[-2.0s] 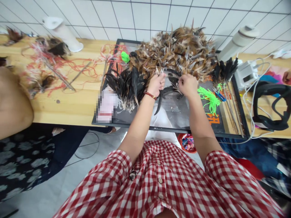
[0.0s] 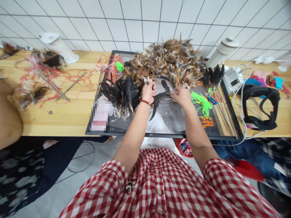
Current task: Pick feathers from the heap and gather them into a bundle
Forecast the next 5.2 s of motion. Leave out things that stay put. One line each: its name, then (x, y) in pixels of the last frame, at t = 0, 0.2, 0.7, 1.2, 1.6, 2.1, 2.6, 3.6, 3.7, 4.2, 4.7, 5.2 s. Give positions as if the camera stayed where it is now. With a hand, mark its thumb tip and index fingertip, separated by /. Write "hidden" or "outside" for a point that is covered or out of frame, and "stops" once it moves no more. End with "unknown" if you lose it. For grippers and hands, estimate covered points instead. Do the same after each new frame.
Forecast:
bundle of black feathers: (153, 97) (154, 97) (154, 97) (158, 95) (162, 102) (164, 103) (164, 100) (164, 104) (164, 104) (163, 103) (148, 97) (156, 100)
long black feather: hidden hidden hidden hidden hidden hidden hidden hidden hidden hidden (160, 100) (170, 99)
left hand: (152, 74)/(154, 85) (153, 75)/(154, 85) (157, 79)/(158, 84) (165, 80)/(166, 83) (173, 93)/(173, 97) (176, 94)/(174, 100) (173, 85)/(170, 94) (175, 88)/(172, 96) (176, 86)/(171, 96) (173, 86)/(172, 94) (147, 76)/(150, 82) (159, 77)/(159, 83)
right hand: (172, 93)/(173, 91) (172, 96)/(171, 96) (175, 84)/(175, 85) (174, 90)/(169, 91) (173, 86)/(172, 75) (182, 81)/(173, 76) (181, 80)/(169, 82) (177, 85)/(165, 83) (179, 84)/(166, 81) (174, 82)/(170, 87) (163, 99)/(162, 99) (167, 85)/(168, 89)

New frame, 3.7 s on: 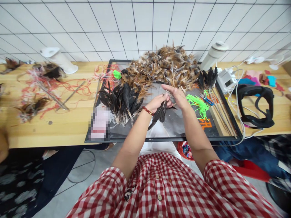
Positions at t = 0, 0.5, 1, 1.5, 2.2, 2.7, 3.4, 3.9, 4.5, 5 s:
bundle of black feathers: (161, 108) (160, 107) (146, 102) (154, 104) (154, 104) (149, 101) (157, 105) (153, 101) (153, 98) (153, 98)
long black feather: hidden hidden (158, 104) (167, 103) (163, 105) (164, 105) (166, 103) (162, 96) hidden hidden
left hand: (171, 90)/(167, 100) (168, 90)/(168, 98) (143, 82)/(146, 88) (155, 82)/(155, 89) (160, 85)/(155, 90) (148, 79)/(148, 86) (171, 90)/(164, 94) (153, 81)/(153, 88) (152, 80)/(154, 85) (155, 81)/(154, 90)
right hand: (174, 88)/(162, 86) (169, 87)/(166, 91) (160, 103)/(160, 104) (163, 90)/(164, 93) (157, 95)/(159, 100) (160, 90)/(162, 97) (163, 88)/(165, 93) (162, 89)/(163, 93) (169, 86)/(163, 92) (162, 92)/(164, 98)

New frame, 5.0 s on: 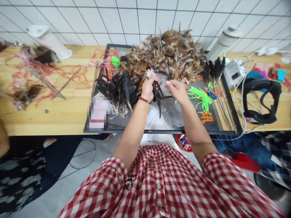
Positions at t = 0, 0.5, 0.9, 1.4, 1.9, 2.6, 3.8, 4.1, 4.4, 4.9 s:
bundle of black feathers: (155, 89) (150, 92) (146, 95) (145, 94) (152, 93) (148, 86) (153, 94) (157, 93) (157, 98) (158, 98)
thin black feather: (167, 97) (167, 97) (167, 97) (159, 96) (167, 86) hidden hidden hidden hidden hidden
left hand: (157, 69)/(156, 80) (152, 67)/(152, 79) (142, 70)/(144, 78) (138, 72)/(141, 76) (160, 71)/(159, 77) (145, 66)/(147, 74) (159, 75)/(157, 82) (165, 80)/(164, 88) (167, 80)/(165, 88) (166, 78)/(166, 87)
right hand: (165, 82)/(166, 90) (167, 91)/(164, 91) (163, 96)/(161, 97) (163, 98)/(161, 99) (161, 83)/(166, 88) (166, 85)/(168, 86) (158, 84)/(158, 87) (162, 66)/(156, 67) (156, 68)/(150, 81) (169, 62)/(155, 71)

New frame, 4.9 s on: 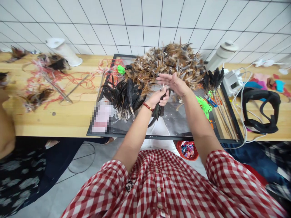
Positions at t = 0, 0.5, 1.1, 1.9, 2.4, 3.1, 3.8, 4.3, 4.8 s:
right hand: (171, 72)/(158, 80) (167, 87)/(162, 91) (170, 85)/(160, 79) (173, 83)/(164, 77) (169, 89)/(162, 80) (172, 86)/(167, 82) (169, 85)/(164, 84) (170, 88)/(164, 86) (178, 84)/(177, 83)

